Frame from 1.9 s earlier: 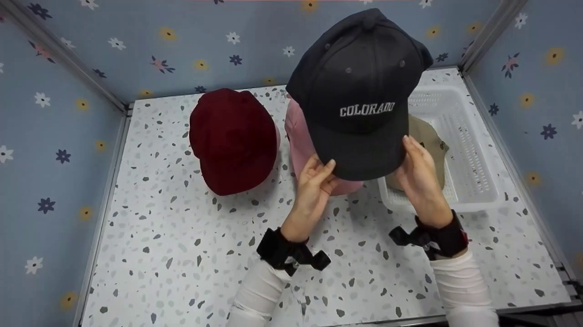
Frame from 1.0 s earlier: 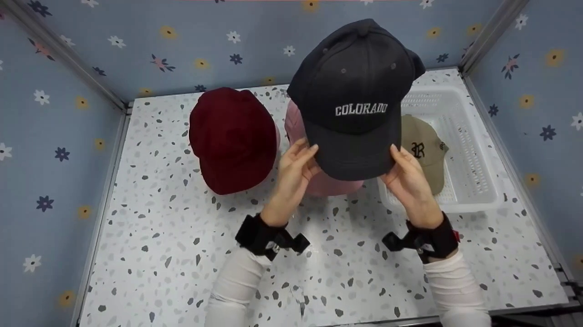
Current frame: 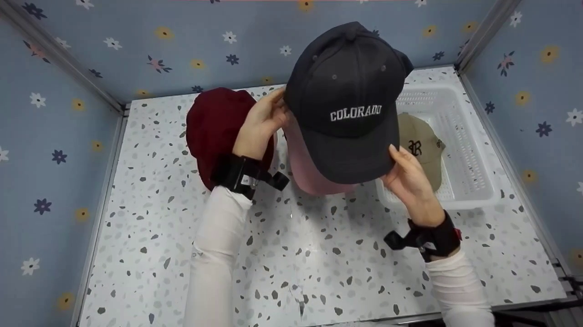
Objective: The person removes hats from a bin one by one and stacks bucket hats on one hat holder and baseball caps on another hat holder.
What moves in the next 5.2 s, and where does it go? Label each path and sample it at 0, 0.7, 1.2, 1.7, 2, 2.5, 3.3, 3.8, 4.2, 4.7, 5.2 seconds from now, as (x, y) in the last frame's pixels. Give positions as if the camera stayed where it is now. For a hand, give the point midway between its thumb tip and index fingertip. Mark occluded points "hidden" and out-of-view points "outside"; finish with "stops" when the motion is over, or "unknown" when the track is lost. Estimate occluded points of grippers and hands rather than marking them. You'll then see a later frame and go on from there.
dark gray COLORADO baseball cap: (348, 103) (334, 82) (329, 89) (329, 106) (328, 114) (327, 120) (325, 130) stops
left hand: (283, 82) (275, 65) (273, 75) (277, 89) (279, 96) (281, 104) (279, 115) (279, 117) (278, 118) (280, 115) (283, 127)
right hand: (379, 139) (368, 117) (363, 121) (359, 136) (359, 145) (358, 150) (355, 160) (354, 164) (352, 165) (359, 132) (356, 127)

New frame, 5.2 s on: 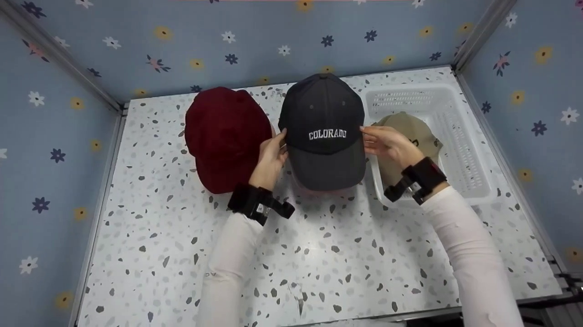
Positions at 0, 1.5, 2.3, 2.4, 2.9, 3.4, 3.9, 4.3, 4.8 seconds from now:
khaki baseball cap with black R logo: (416, 140) (416, 140) (416, 140) (416, 140) (416, 140) (416, 140) (399, 149) (400, 156) (400, 157)
left hand: (281, 126) (276, 134) (346, 160) (361, 166) (380, 175) (371, 177) (377, 183) stops
right hand: (353, 126) (359, 129) (390, 115) (394, 114) (410, 109) (416, 112) (415, 119) (407, 131) (410, 127)

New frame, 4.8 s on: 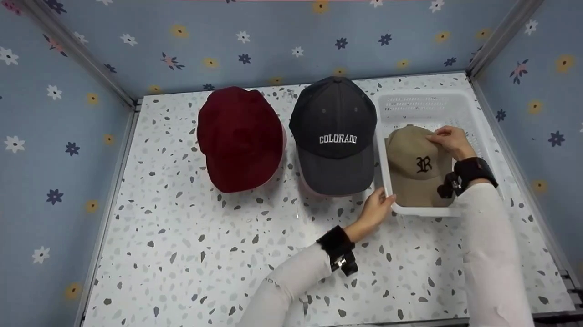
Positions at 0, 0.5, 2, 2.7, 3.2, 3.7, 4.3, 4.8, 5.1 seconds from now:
khaki baseball cap with black R logo: (420, 165) (423, 163) (447, 131) (440, 133) (429, 137) (410, 137) (383, 123) (366, 108) (360, 103)
left hand: (386, 189) (386, 188) (385, 184) (376, 170) (367, 174) (352, 173) (333, 165) (322, 159) (318, 158)
right hand: (422, 133) (431, 129) (484, 107) (489, 110) (475, 114) (456, 108) (437, 109) (417, 126) (393, 142)

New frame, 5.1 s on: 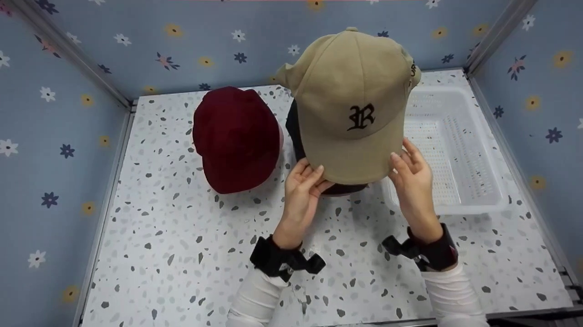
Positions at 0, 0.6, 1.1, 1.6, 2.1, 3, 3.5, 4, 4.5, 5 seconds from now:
khaki baseball cap with black R logo: (353, 105) (350, 108) (352, 113) (347, 116) (350, 105) (341, 91) (339, 107) (334, 118) (333, 123) (333, 125)
left hand: (315, 158) (312, 160) (299, 137) (274, 89) (285, 66) (287, 58) (288, 78) (285, 88) (287, 100) (286, 104)
right hand: (390, 141) (377, 150) (381, 152) (378, 152) (379, 144) (368, 128) (367, 141) (365, 149) (363, 156) (360, 157)

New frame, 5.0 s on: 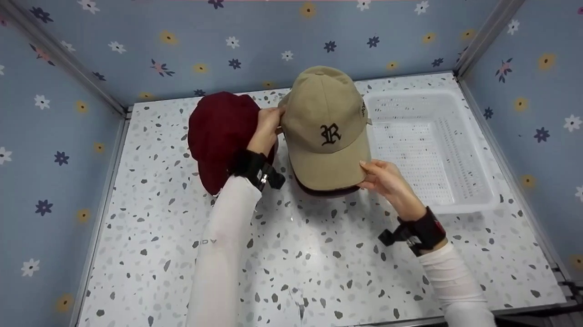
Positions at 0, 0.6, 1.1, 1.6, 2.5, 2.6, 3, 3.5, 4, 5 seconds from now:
left hand: (280, 108) (279, 105) (279, 105) (278, 111) (282, 129) (282, 131) (283, 135) (279, 128) (281, 114) unknown
right hand: (353, 159) (361, 106) (355, 109) (357, 117) (357, 125) (356, 125) (355, 129) (357, 120) (358, 103) unknown

